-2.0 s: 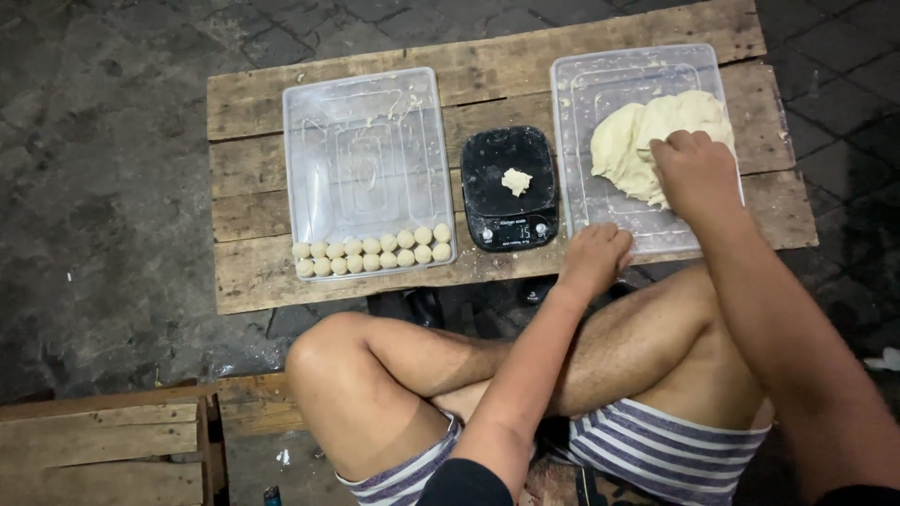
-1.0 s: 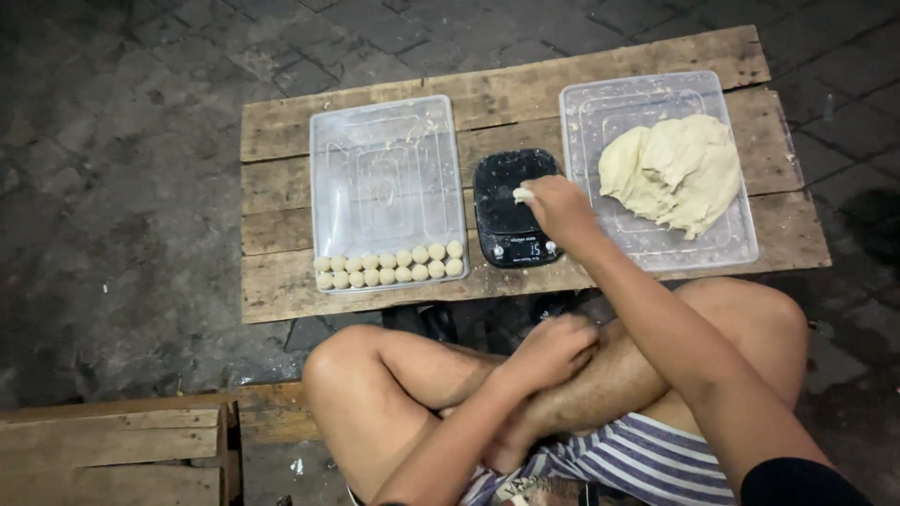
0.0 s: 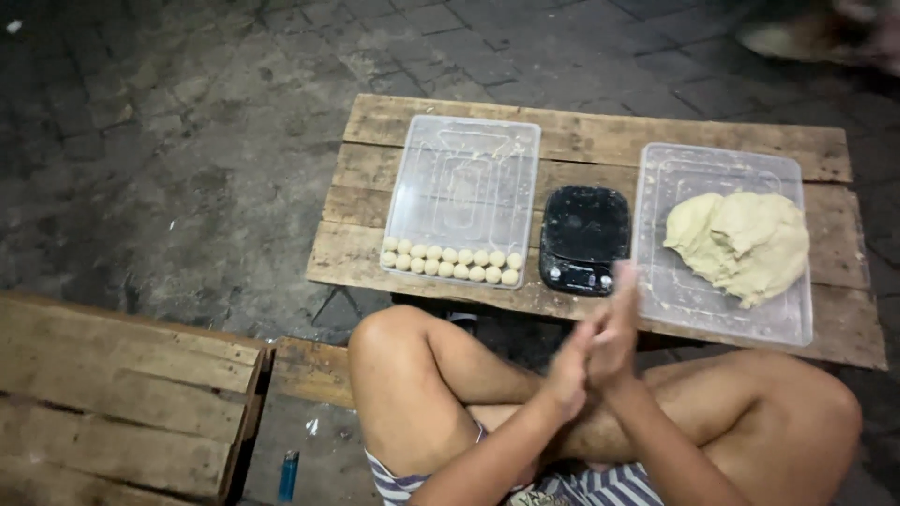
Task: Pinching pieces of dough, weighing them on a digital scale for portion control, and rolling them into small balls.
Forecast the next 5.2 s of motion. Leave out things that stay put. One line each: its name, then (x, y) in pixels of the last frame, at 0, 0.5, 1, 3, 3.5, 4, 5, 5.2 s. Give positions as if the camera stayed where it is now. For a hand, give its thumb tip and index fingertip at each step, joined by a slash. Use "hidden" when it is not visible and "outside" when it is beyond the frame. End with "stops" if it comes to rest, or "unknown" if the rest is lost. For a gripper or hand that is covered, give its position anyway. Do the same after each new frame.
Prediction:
left hand: (579, 318)/(601, 302) (565, 377)/(576, 320) (573, 338)/(589, 316) (580, 326)/(609, 328) (566, 337)/(531, 335) (535, 307)/(562, 314) (514, 222)/(520, 215) (518, 233)/(524, 223)
right hand: (621, 331)/(645, 272) (579, 359)/(604, 282) (568, 362)/(590, 306) (544, 346)/(552, 312) (538, 342)/(544, 314) (575, 339)/(581, 288) (700, 288)/(677, 301) (698, 286)/(689, 291)

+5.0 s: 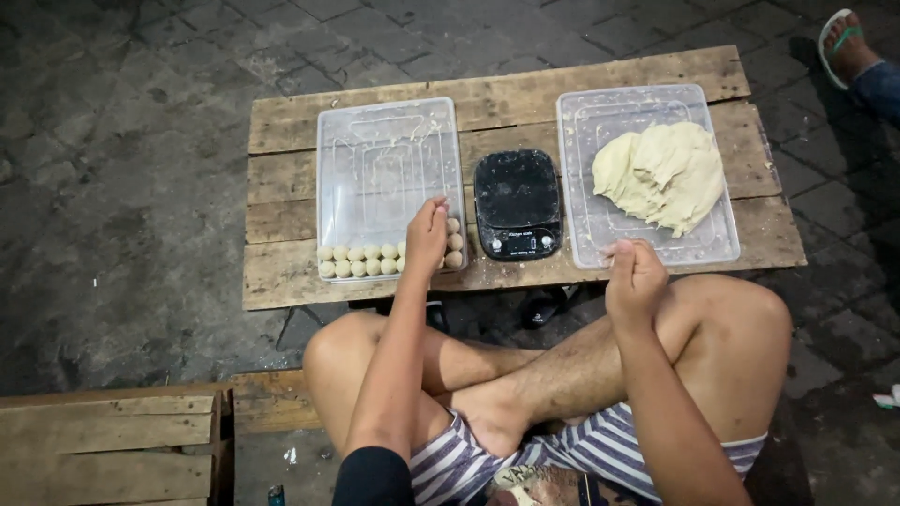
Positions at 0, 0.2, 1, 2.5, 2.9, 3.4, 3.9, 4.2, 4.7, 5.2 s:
small dough portion: hidden hidden hidden (521, 206) (583, 177) (574, 175) (534, 198) stops
left hand: (440, 209)/(446, 200) (446, 220)/(451, 207) (622, 267)/(610, 262) (601, 265)/(595, 255) (616, 265)/(607, 263) stops
right hand: (624, 239)/(607, 256) (622, 237)/(615, 243) (659, 185)/(682, 161) (527, 195)/(526, 186) (590, 177)/(588, 162) (576, 190)/(586, 186) (534, 210)/(539, 195) (544, 202)/(547, 190) (650, 179)/(652, 162) (637, 197)/(642, 192)

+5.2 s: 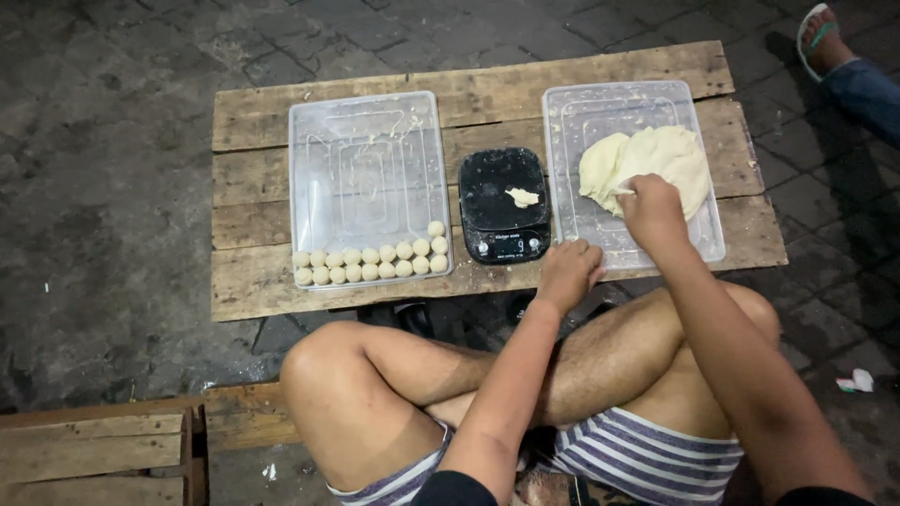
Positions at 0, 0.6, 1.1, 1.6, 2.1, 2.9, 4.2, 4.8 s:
left hand: (604, 271)/(594, 263) (596, 270)/(588, 263) (599, 268)/(592, 261) (596, 270)/(587, 268) (591, 273)/(585, 267) (534, 243)/(537, 237) (531, 347)/(521, 347) (521, 339)/(526, 339)
right hand: (625, 196)/(629, 191) (524, 194)/(521, 184) (555, 168)/(552, 165) (550, 183)/(547, 176) (540, 199)/(537, 191) (533, 205)/(532, 185) (601, 180)/(600, 170) (530, 208)/(530, 202)

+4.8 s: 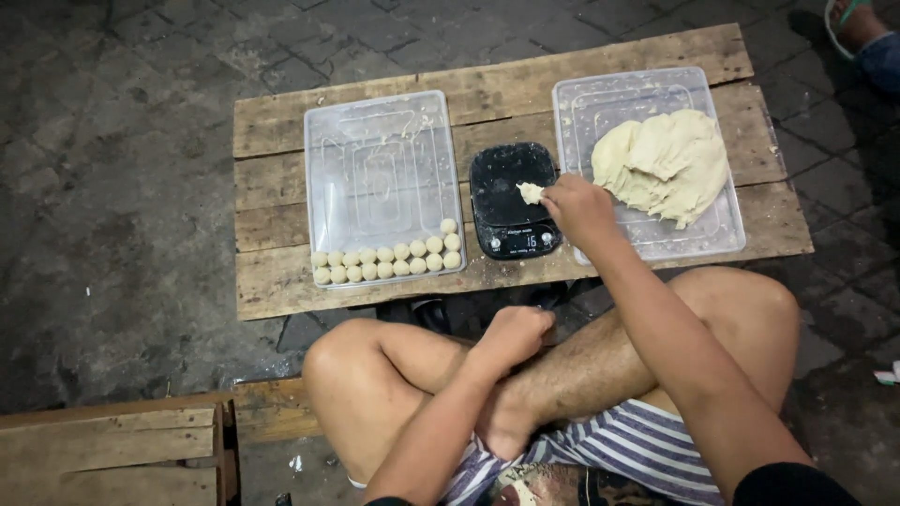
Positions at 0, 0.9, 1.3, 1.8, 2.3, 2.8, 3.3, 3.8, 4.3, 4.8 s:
left hand: (538, 333)/(543, 332) (532, 201)/(534, 198) (556, 348)/(555, 334) (561, 337)/(546, 338) (540, 318)/(535, 318) (543, 257)/(542, 256) (525, 201)/(528, 198) (569, 313)/(559, 304) (565, 330)/(551, 332) (548, 294)/(547, 285)
right hand: (545, 202)/(544, 196) (600, 178)/(600, 175) (658, 168)/(672, 163) (572, 190)/(565, 179) (557, 197)/(551, 189) (544, 197)/(546, 197) (560, 191)/(563, 187) (657, 154)/(669, 150) (554, 193)/(557, 171) (535, 195)/(533, 185)

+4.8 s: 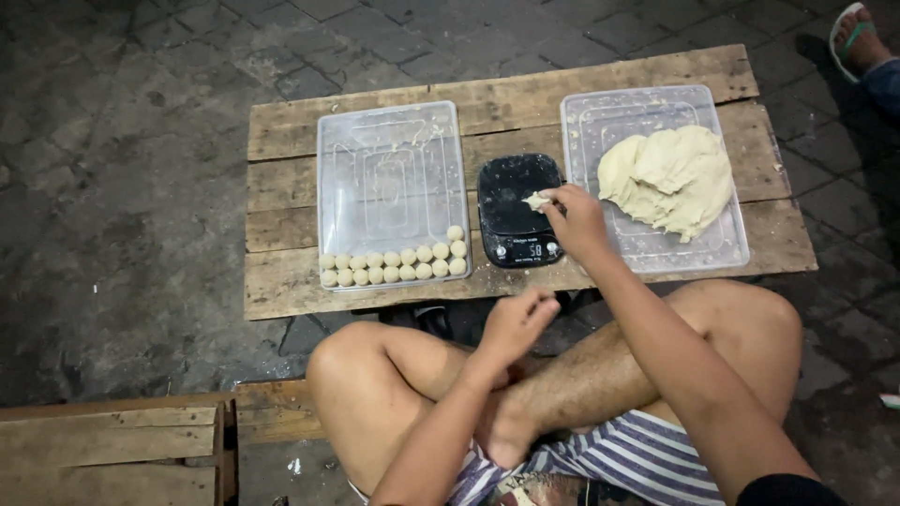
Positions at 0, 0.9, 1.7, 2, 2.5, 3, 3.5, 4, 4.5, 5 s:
small dough portion: (537, 202) hidden hidden hidden hidden hidden (521, 344) (476, 280) (442, 231) (442, 233)
left hand: (553, 305)/(552, 297) (519, 332)/(528, 300) (497, 315)/(538, 298) (506, 320)/(544, 297) (499, 404)/(495, 338) (535, 356)/(534, 297) (514, 308)/(525, 320) (434, 212)/(438, 223) (431, 235)/(439, 229) (462, 239)/(458, 233)
right hand: (542, 208)/(541, 199) (535, 333)/(535, 282) (518, 384)/(518, 297) (528, 337)/(553, 265) (518, 340)/(536, 281) (535, 353)/(543, 285) (532, 328)/(541, 289) (532, 296)/(525, 313) (525, 299)/(522, 323) (592, 276)/(598, 257)

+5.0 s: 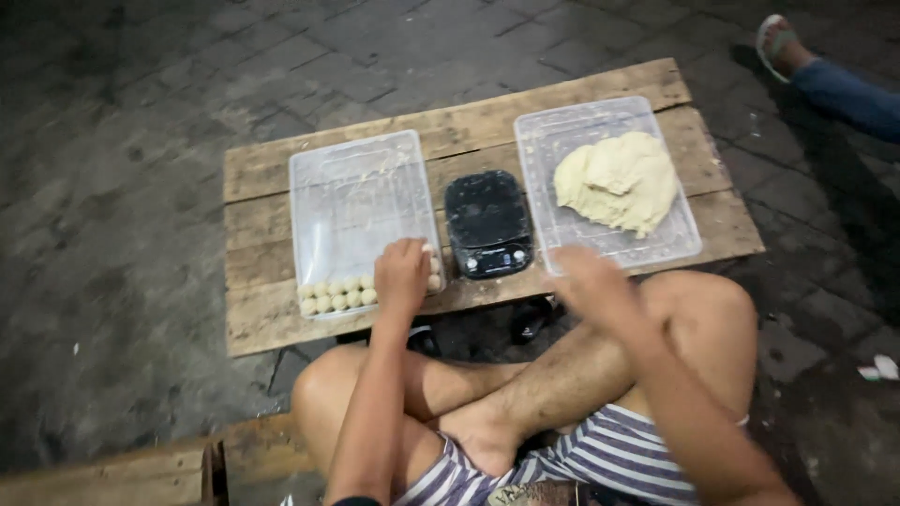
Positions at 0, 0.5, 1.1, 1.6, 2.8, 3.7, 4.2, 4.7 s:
small dough portion: hidden hidden hidden (630, 200) (499, 212) (481, 215) stops
left hand: (430, 256)/(425, 251) (603, 284)/(594, 265) (613, 274)/(595, 265) (612, 271)/(594, 267) (499, 204)/(494, 206) (522, 326)/(511, 330) (530, 342)/(523, 347) (527, 332)/(518, 340)
right hand: (549, 278)/(553, 260) (596, 195)/(594, 168) (611, 195)/(604, 196) (623, 208)/(623, 197) (577, 203)/(576, 193) (565, 211)/(575, 205) (589, 200)/(593, 181) (592, 193)/(597, 192)

